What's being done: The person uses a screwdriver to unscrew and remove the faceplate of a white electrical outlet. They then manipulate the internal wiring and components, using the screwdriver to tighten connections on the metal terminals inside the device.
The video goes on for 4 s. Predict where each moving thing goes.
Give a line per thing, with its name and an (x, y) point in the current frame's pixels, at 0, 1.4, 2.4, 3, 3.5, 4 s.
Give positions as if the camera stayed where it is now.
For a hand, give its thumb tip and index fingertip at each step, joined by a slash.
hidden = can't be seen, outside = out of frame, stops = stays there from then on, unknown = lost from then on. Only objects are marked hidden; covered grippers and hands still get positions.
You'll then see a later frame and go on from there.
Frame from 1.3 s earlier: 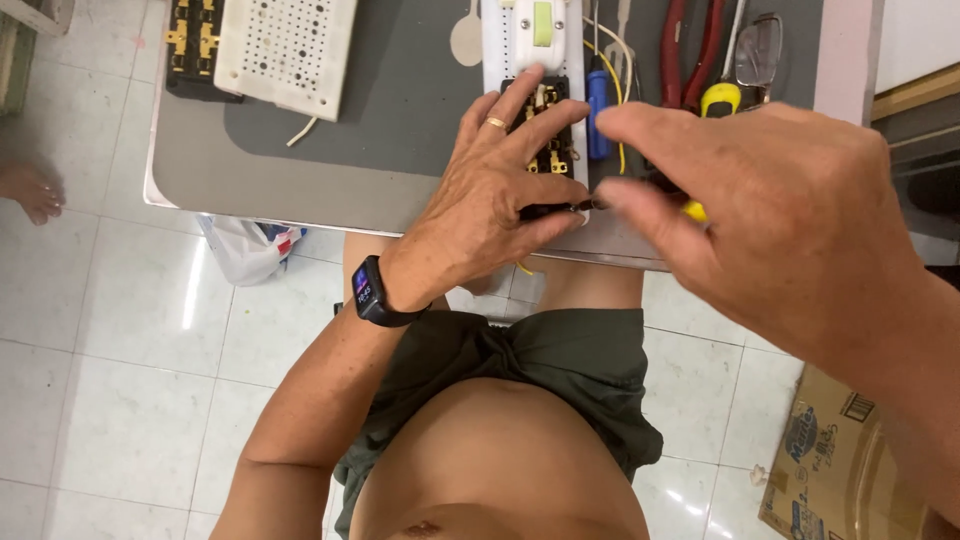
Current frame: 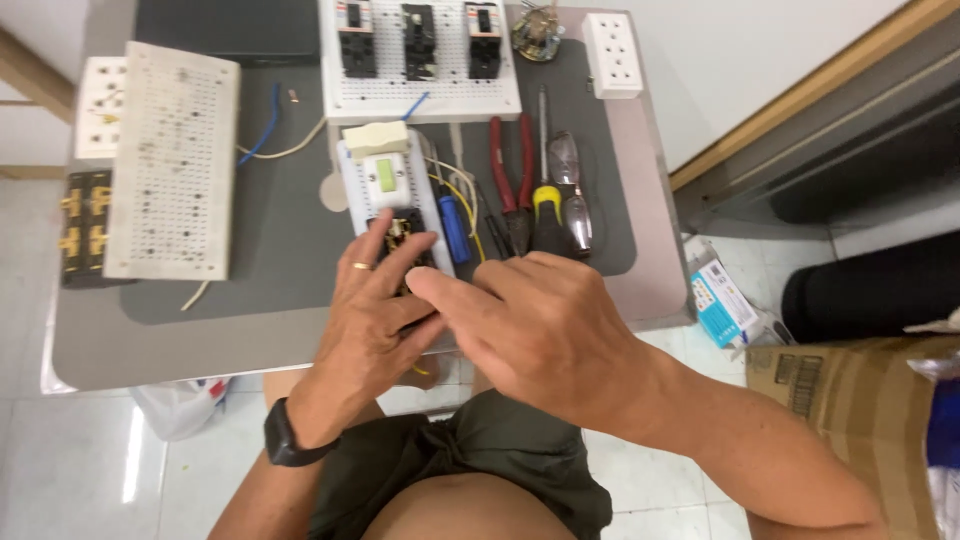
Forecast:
small black screwdriver with blue cap: hidden hidden hidden (690, 229) (678, 212) (690, 203)
left hand: (451, 314)/(447, 303) (447, 317)/(447, 267) (462, 365)/(470, 276) (448, 288)/(436, 285) (590, 81)/(567, 82) (532, 51)/(499, 60)
right hand: (469, 285)/(425, 278) (446, 302)/(422, 297) (466, 304)/(430, 298) (696, 222)/(712, 185) (706, 212)/(723, 193) (710, 214)/(724, 196)

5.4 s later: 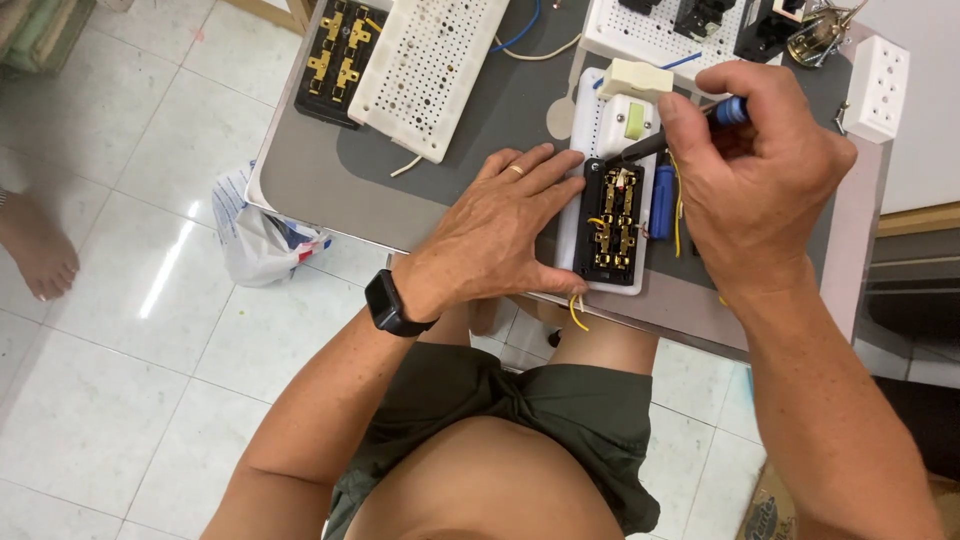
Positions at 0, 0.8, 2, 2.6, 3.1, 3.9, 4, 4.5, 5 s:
small black screwdriver with blue cap: (678, 133) (675, 114) (651, 131) (644, 138) (638, 147) (644, 148) hidden hidden hidden
left hand: (582, 292)/(581, 178) (597, 295)/(618, 215) (588, 295)/(613, 213) (599, 293)/(618, 211) (599, 292)/(615, 214) (604, 293)/(607, 218) (600, 293)/(609, 218) (603, 291)/(613, 218) (597, 294)/(620, 213)
right hand: (672, 88)/(701, 90) (674, 104)/(666, 92) (765, 28)/(724, 11) (754, 35)/(706, 22) (744, 36)/(685, 42) (768, 38)/(700, 34) (719, 40)/(652, 49) (651, 40)/(601, 93) (651, 72)/(609, 129)

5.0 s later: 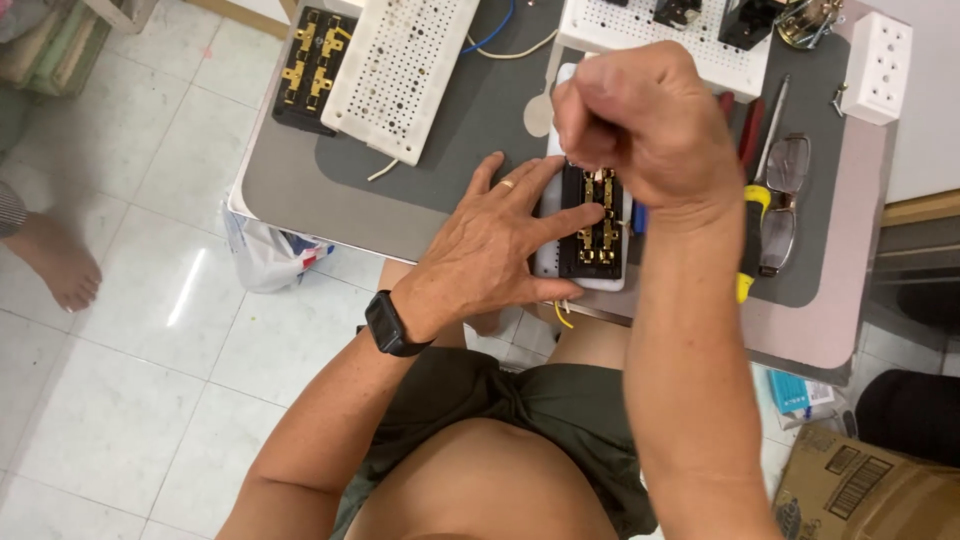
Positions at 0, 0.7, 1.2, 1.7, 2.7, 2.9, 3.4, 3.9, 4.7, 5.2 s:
small black screwdriver with blue cap: hidden (612, 131) (612, 133) (611, 136) (614, 114) (614, 109) (606, 122) (603, 102) (602, 126) (608, 123)
right hand: (598, 64)/(569, 125) (702, 9)/(653, 36) (683, 28)/(630, 61) (696, 20)/(646, 63) (652, 68)/(606, 113) (603, 14)/(599, 52) (629, 73)/(635, 81) (608, 79)/(605, 73) (612, 91)/(607, 90) (627, 64)/(663, 115)

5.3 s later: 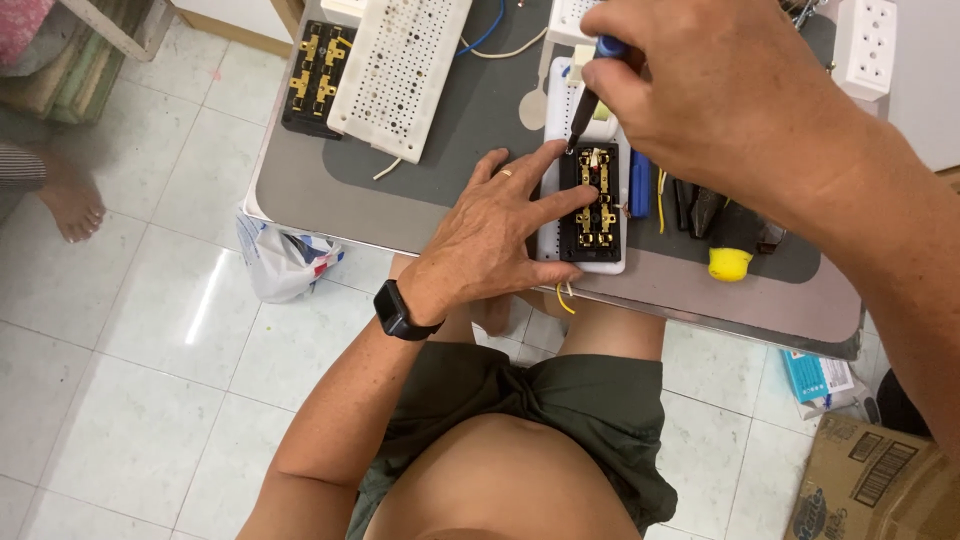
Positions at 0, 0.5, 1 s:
right hand: (605, 48)/(616, 61) (633, 56)/(645, 75) (603, 61)/(603, 74)

